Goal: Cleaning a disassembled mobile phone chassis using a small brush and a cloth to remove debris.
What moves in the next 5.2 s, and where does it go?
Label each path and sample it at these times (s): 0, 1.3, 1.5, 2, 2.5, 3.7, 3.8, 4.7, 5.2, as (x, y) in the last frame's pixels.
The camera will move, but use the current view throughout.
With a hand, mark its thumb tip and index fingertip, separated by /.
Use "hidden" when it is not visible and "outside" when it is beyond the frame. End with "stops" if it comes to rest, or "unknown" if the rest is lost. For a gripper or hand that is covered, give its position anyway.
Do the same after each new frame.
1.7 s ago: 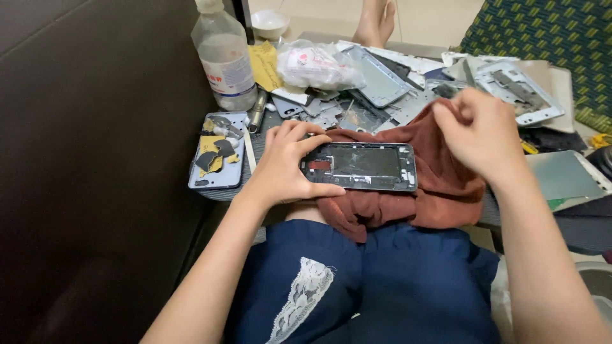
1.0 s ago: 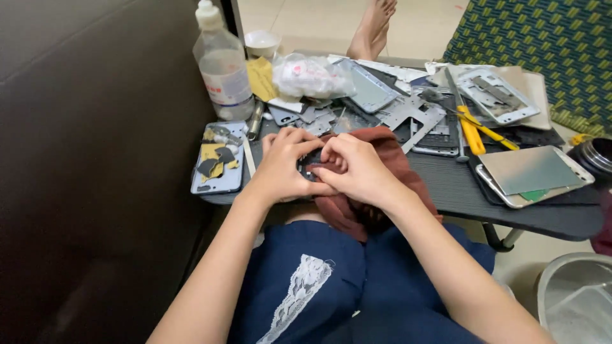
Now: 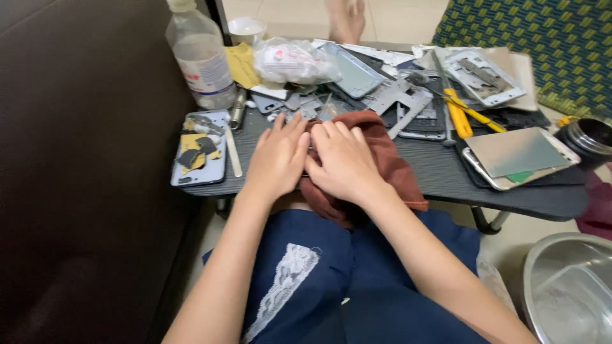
black phone chassis: hidden (315, 157) (317, 156) (329, 157) (332, 158) (328, 158) (329, 157) (330, 158) (355, 130)
reddish-brown cloth: (363, 172) (359, 172) (356, 173) (350, 181) (355, 181) (348, 181) (350, 183) (349, 173) (357, 175)
left hand: (307, 137)/(307, 122) (305, 140)/(305, 120) (306, 139)/(306, 121) (307, 140)/(306, 121) (307, 140)/(306, 122) (306, 139)/(302, 121) (305, 138)/(302, 118) (276, 121)/(280, 132) (300, 141)/(280, 160)
right hand: (304, 161)/(320, 149) (308, 151)/(326, 153) (316, 155)/(340, 151) (347, 155)/(364, 161) (369, 153)/(375, 167) (376, 158)/(339, 132) (386, 138)/(357, 121) (322, 184)/(332, 123) (341, 154)/(362, 102)

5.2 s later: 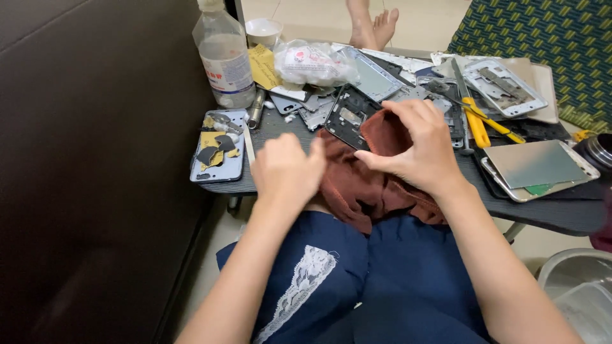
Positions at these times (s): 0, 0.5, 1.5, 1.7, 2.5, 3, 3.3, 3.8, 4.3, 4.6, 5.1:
black phone chassis: (373, 132) (386, 141) hidden hidden (354, 162) (355, 167) (354, 169) (353, 172) (355, 173) (351, 176) (349, 173)
reddish-brown cloth: (373, 177) (378, 177) (363, 174) (364, 183) (347, 176) stops
left hand: (317, 141)/(296, 160) (307, 147)/(307, 163) (342, 145)/(334, 137) (346, 137)/(347, 110) (353, 135)/(331, 120) (322, 116)/(325, 139) (343, 149)/(331, 136) (345, 140)/(336, 130) (335, 137)/(336, 131) (330, 131)/(334, 131) (329, 131)/(325, 129)
right hand: (358, 155)/(382, 104) (372, 167)/(393, 113) (346, 182)/(357, 139) (347, 170)/(357, 138) (355, 133)/(375, 124) (355, 130)/(363, 137) (359, 131)/(354, 127) (357, 139)/(351, 131) (382, 120)/(365, 121) (346, 141)/(358, 125) (365, 127)/(364, 134)

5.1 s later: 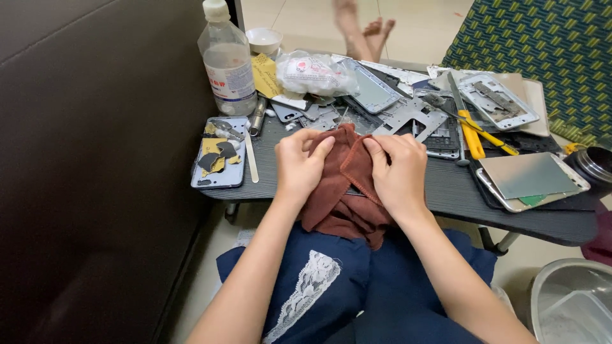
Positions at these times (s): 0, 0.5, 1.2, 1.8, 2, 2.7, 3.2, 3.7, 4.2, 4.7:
black phone chassis: (352, 182) (351, 183) (354, 163) (368, 146) (363, 147) (357, 165) hidden hidden hidden hidden
reddish-brown cloth: (348, 185) (349, 188) (352, 175) (359, 180) (359, 179) (358, 182) stops
left hand: (332, 141)/(328, 139) (324, 130)/(326, 146) (334, 147)/(332, 135) (319, 118)/(338, 132) (313, 119)/(333, 130) (319, 123)/(335, 133) stops
right hand: (368, 137)/(366, 144) (344, 153)/(353, 142) (346, 133)/(403, 96) (406, 109)/(397, 118) (430, 113)/(419, 135) (362, 153)/(365, 149) (337, 177)/(361, 181) (347, 176)/(367, 194) (341, 170)/(361, 190) (347, 173)/(364, 191)

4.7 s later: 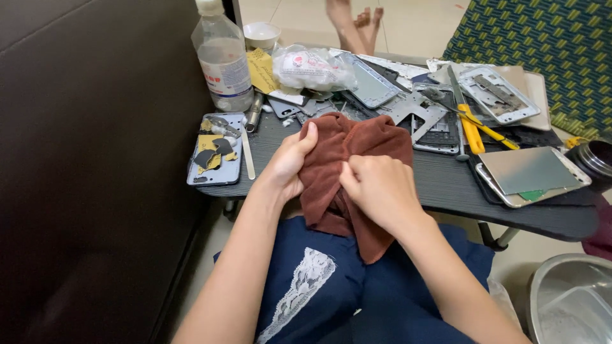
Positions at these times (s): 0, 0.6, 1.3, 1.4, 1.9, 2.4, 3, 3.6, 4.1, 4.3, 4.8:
black phone chassis: hidden (368, 147) (374, 146) (380, 144) (381, 135) (377, 142) (366, 149) (370, 147) (354, 150) (361, 150) (352, 158)
reddish-brown cloth: (354, 180) (364, 184) (367, 179) (367, 177) (370, 175) (367, 178) (366, 184) (365, 183) (352, 181) stops
left hand: (314, 121)/(330, 129) (310, 124)/(329, 124) (350, 152)/(325, 120) (354, 165)/(335, 127) (328, 126)/(339, 132) (342, 148)/(326, 120) (358, 165)/(333, 126) (345, 160)/(336, 136) (345, 143)/(322, 133) (330, 130)/(323, 134) (327, 127)/(323, 133)
right hand: (345, 169)/(362, 187) (422, 124)/(425, 149) (410, 128)/(421, 117) (424, 127)/(431, 119) (436, 125)/(446, 118) (422, 123)/(438, 109) (376, 138)/(413, 112) (406, 126)/(420, 115) (356, 154)/(406, 106) (390, 142)/(398, 124) (342, 176)/(348, 163)

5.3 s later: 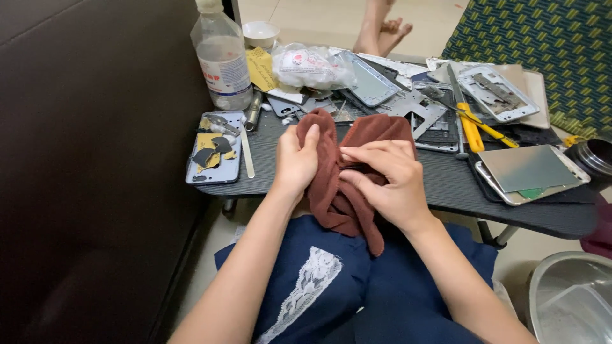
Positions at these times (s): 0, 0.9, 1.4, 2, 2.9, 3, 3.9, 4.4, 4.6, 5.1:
black phone chassis: (351, 153) (349, 146) (349, 140) (366, 168) (362, 179) stops
reddish-brown cloth: (352, 180) (352, 180) (354, 178) (358, 198) (360, 208) (359, 207) (365, 207) stops
left hand: (314, 125)/(317, 137) (314, 123)/(319, 136) (310, 119)/(317, 129) (351, 155)/(334, 129) (350, 150)/(339, 160) (348, 143)/(345, 153) (348, 148)/(347, 153) (338, 144)/(343, 153) stops
right hand: (341, 170)/(345, 152) (361, 155)/(360, 160) (383, 140)/(397, 130) (394, 125)/(393, 124) (355, 138)/(365, 164) (359, 132)/(365, 159) (374, 150)/(388, 168) (342, 142)/(350, 156) (353, 173)/(348, 161) (359, 155)/(361, 152)

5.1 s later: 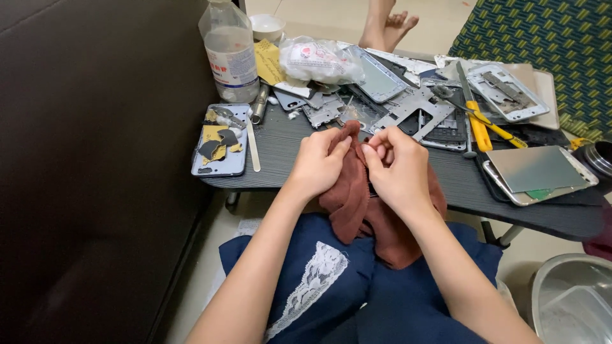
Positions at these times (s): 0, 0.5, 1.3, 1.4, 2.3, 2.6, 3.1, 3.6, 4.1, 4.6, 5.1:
black phone chassis: (370, 176) (378, 168) (384, 161) (383, 154) (359, 110) (368, 129) (383, 150) (371, 149) (365, 146) (365, 143) (360, 139)
reddish-brown cloth: (375, 201) (375, 198) (370, 201) (366, 197) (368, 175) (375, 179) (355, 188) (362, 187) (360, 188) (361, 187) (355, 184)
left hand: (347, 140)/(349, 150) (348, 135)/(350, 147) (353, 132)/(346, 133) (366, 142)/(349, 124) (314, 116)/(312, 109) (328, 122)/(330, 113) (333, 109)/(352, 124) (330, 115)/(348, 127) (314, 111)/(334, 125) (311, 113)/(332, 112) (304, 109)/(328, 124)
right hand: (366, 151)/(369, 148) (413, 136)/(418, 136) (397, 142)/(405, 138) (403, 132)/(413, 132) (481, 116)/(480, 151) (476, 99)/(465, 99) (327, 161)/(328, 156) (421, 123)/(433, 118) (431, 152)/(442, 152) (435, 130)/(442, 129) (412, 154)/(414, 149)

